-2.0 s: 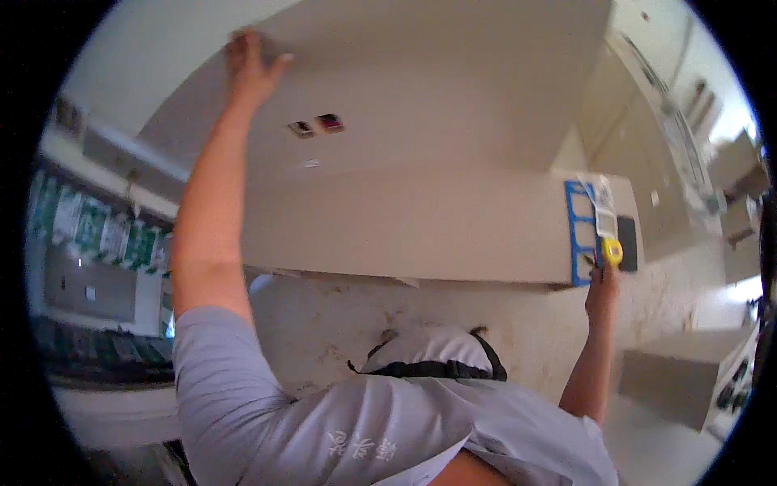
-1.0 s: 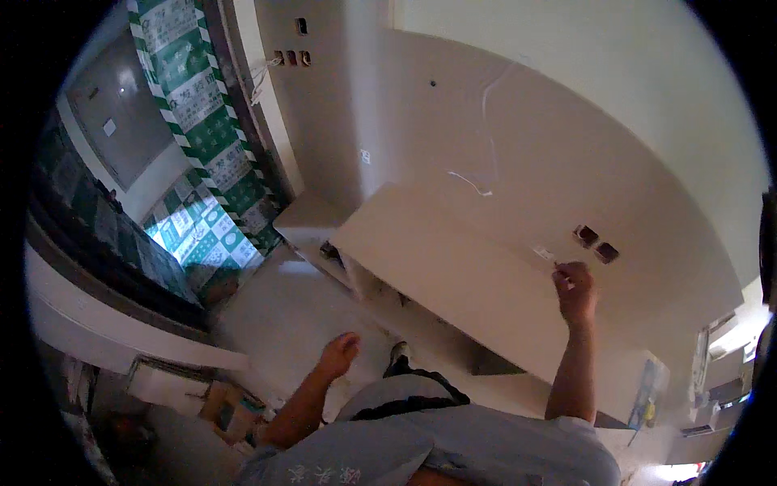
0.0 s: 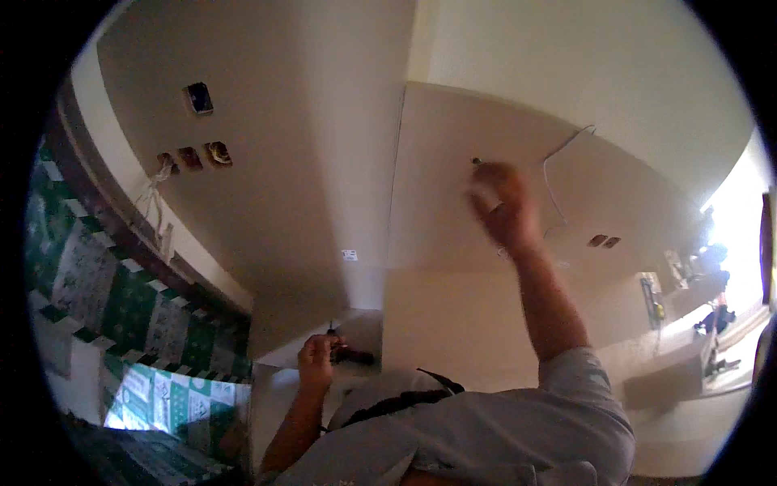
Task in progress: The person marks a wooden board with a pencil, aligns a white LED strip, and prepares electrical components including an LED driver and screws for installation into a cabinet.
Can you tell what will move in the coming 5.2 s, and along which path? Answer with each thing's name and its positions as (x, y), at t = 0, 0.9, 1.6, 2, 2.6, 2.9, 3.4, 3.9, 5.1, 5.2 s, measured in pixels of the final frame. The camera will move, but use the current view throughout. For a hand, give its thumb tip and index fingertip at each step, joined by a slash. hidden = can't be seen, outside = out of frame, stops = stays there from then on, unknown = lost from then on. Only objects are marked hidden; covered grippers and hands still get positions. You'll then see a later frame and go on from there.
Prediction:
large beige wooden board with two square cutouts: (552, 200) (546, 215) (578, 221) (608, 201) (623, 198) (618, 200) (619, 199) (610, 199) (618, 214) (618, 213)
black pencil with red tip: hidden (335, 348) (359, 301) (384, 270) (391, 268) (393, 273) (394, 273) (394, 272) (394, 265) (395, 264)
left hand: (325, 342)/(335, 343) (334, 348)/(343, 349) (347, 300)/(357, 301) (382, 276)/(382, 274) (388, 274)/(388, 272) (390, 279)/(390, 277) (391, 278)/(391, 277) (392, 277)/(392, 276) (391, 271)/(392, 271) (391, 268)/(394, 267)
right hand: (467, 201)/(471, 180) (560, 146)/(585, 129) (627, 139)/(636, 136) (660, 145)/(675, 137) (699, 152)/(713, 140) (692, 164)/(709, 151) (698, 159)/(714, 146) (683, 152)/(693, 143) (690, 166)/(699, 151) (694, 170)/(700, 154)

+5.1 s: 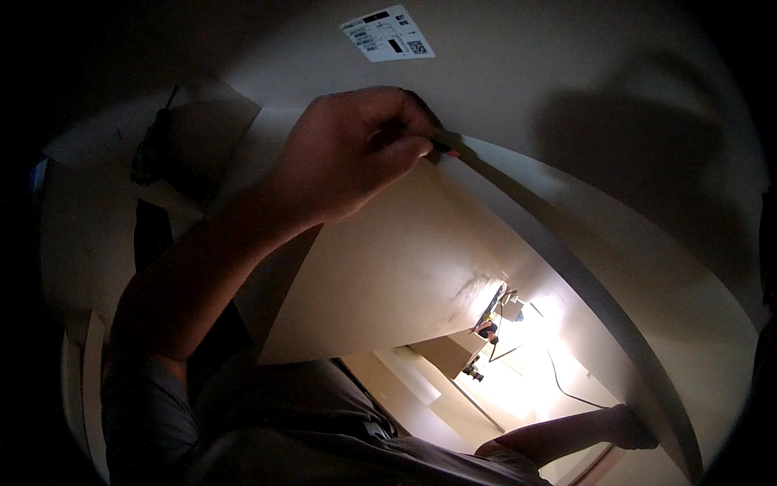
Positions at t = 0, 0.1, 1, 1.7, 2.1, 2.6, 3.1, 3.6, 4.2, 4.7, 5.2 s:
large beige wooden board with two square cutouts: (583, 292) (583, 292) (558, 293) (562, 297) (570, 299) (565, 301) (569, 299) (562, 294) (561, 294) (602, 348) (606, 364)
black pencil with red tip: (439, 147) (444, 148) (442, 163) (584, 293) (583, 291) (583, 283) (594, 277) (606, 262) (563, 253) (697, 431) (683, 457)
left hand: (419, 149)/(415, 147) (428, 146)/(427, 144) (424, 171)/(426, 156) (576, 295)/(559, 274) (576, 280)/(576, 265) (572, 275)/(568, 260) (587, 271)/(576, 249) (603, 252)/(592, 239) (571, 232)/(558, 225) (700, 435)/(710, 417) (685, 460)/(695, 449)
right hand: (656, 418)/(661, 417) (653, 422)/(660, 418) (638, 400)/(640, 401) (642, 399)/(646, 394) (646, 409)/(652, 399) (639, 401)/(650, 401) (635, 403)/(646, 404) (633, 395)/(643, 401) (635, 396)/(640, 401) (648, 416)/(648, 390) (641, 422)/(644, 394)

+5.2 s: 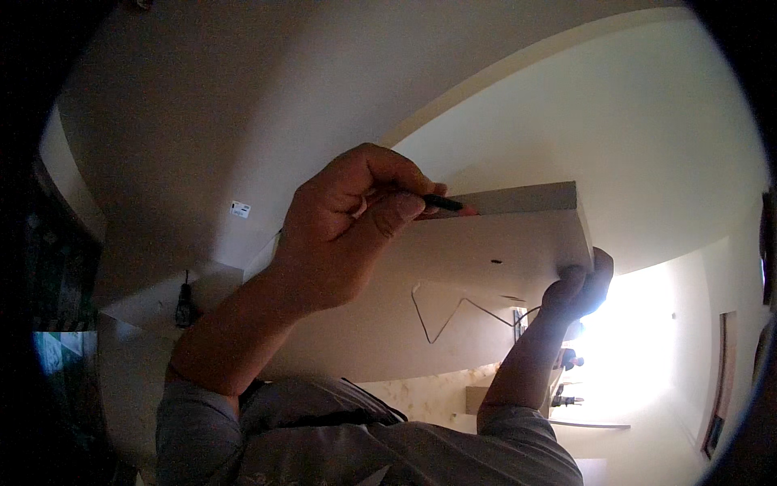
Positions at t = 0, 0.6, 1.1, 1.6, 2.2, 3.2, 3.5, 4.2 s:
large beige wooden board with two square cutouts: (474, 258) (475, 258) (474, 257) (457, 261) (486, 257) (431, 378) (409, 365) (393, 354)
black pencil with red tip: (443, 203) (450, 189) (452, 178) (315, 217) (424, 393) outside outside (350, 465)
left hand: (411, 199)/(427, 185) (420, 189)/(423, 174) (419, 173)/(432, 162) (294, 226)/(301, 212) (426, 392)/(422, 383) outside outside (350, 459)/(343, 459)
right hand: (581, 267)/(585, 251) (583, 269)/(587, 253) (580, 264)/(585, 250) (577, 264)/(591, 255) (532, 277)/(561, 259) (376, 441)/(363, 426) (348, 439)/(330, 427) (334, 433)/(320, 420)

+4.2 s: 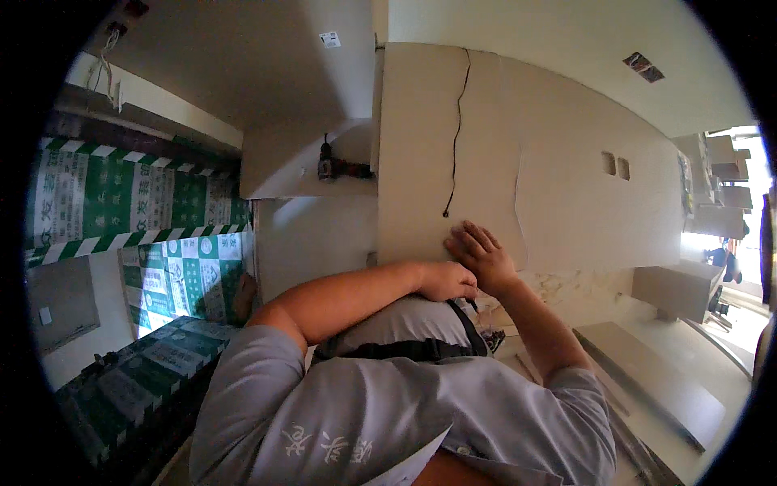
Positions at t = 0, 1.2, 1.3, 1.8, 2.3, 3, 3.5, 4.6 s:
large beige wooden board with two square cutouts: (534, 164) (507, 134) stops
black pencil with red tip: (474, 304) (464, 157) (450, 135) (410, 64) (409, 67) stops
left hand: (474, 295)/(470, 297) (323, 207)/(324, 202) (312, 225)/(312, 223) (269, 289)/(267, 292) (278, 281)/(278, 281) (279, 277)/(278, 277) (285, 284)/(285, 284) (283, 286)/(283, 287)
right hand: (466, 264)/(450, 244) (463, 161)/(461, 156) (451, 135)/(448, 132) (412, 60)/(416, 60) (413, 63)/(417, 63) stops

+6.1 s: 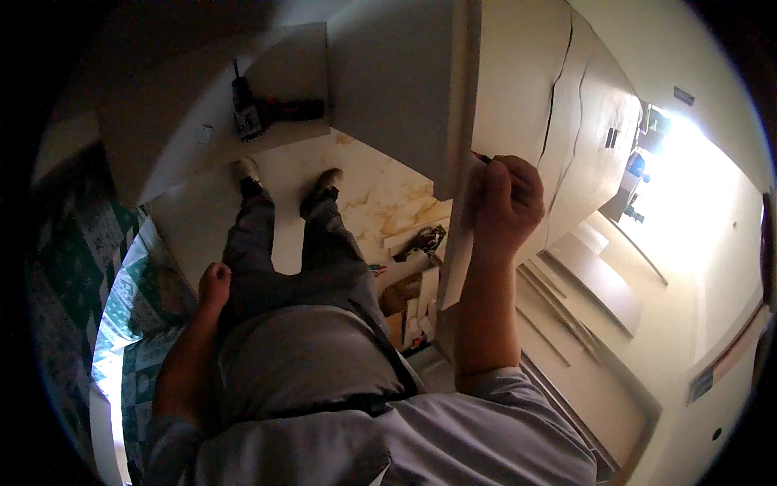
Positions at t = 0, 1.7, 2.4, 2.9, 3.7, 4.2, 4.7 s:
large beige wooden board with two square cutouts: (561, 134) (561, 134) (561, 134) (561, 134) (542, 133) (525, 95) (577, 102)
black pencil with red tip: (482, 158) (457, 281) (462, 278) (481, 291) (549, 258) (586, 175) (607, 165)
left hand: (225, 270)/(224, 268) (217, 253)/(210, 250) (209, 243)/(205, 243) (236, 234)/(231, 228) (370, 233)/(363, 214) (327, 241)/(322, 219) (536, 228)/(534, 212)
right hand: (496, 164)/(497, 160) (457, 282)/(461, 278) (459, 276)/(461, 273) (470, 284)/(473, 279) (540, 257)/(543, 248) (568, 182)/(572, 169) (589, 172)/(597, 159)

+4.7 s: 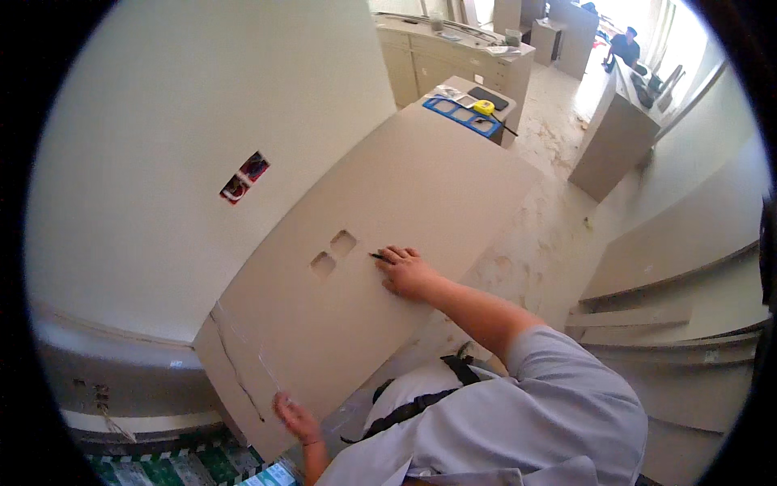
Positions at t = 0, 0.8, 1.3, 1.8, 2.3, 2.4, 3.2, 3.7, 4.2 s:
left hand: (295, 404)/(285, 396) (455, 286)/(457, 246) (480, 243)/(462, 214) (515, 95)/(514, 89) (529, 65)/(527, 65) (527, 53)/(525, 54) (510, 44)/(509, 45) (500, 34)/(502, 35) (504, 47)/(509, 48)
right hand: (388, 281)/(379, 261) (579, 299)/(581, 294) (589, 217)/(587, 215) (610, 174)/(611, 175) (579, 130)/(577, 131) (578, 121)/(576, 122) (573, 101)/(573, 104) (546, 56)/(543, 57) (514, 47)/(513, 49)

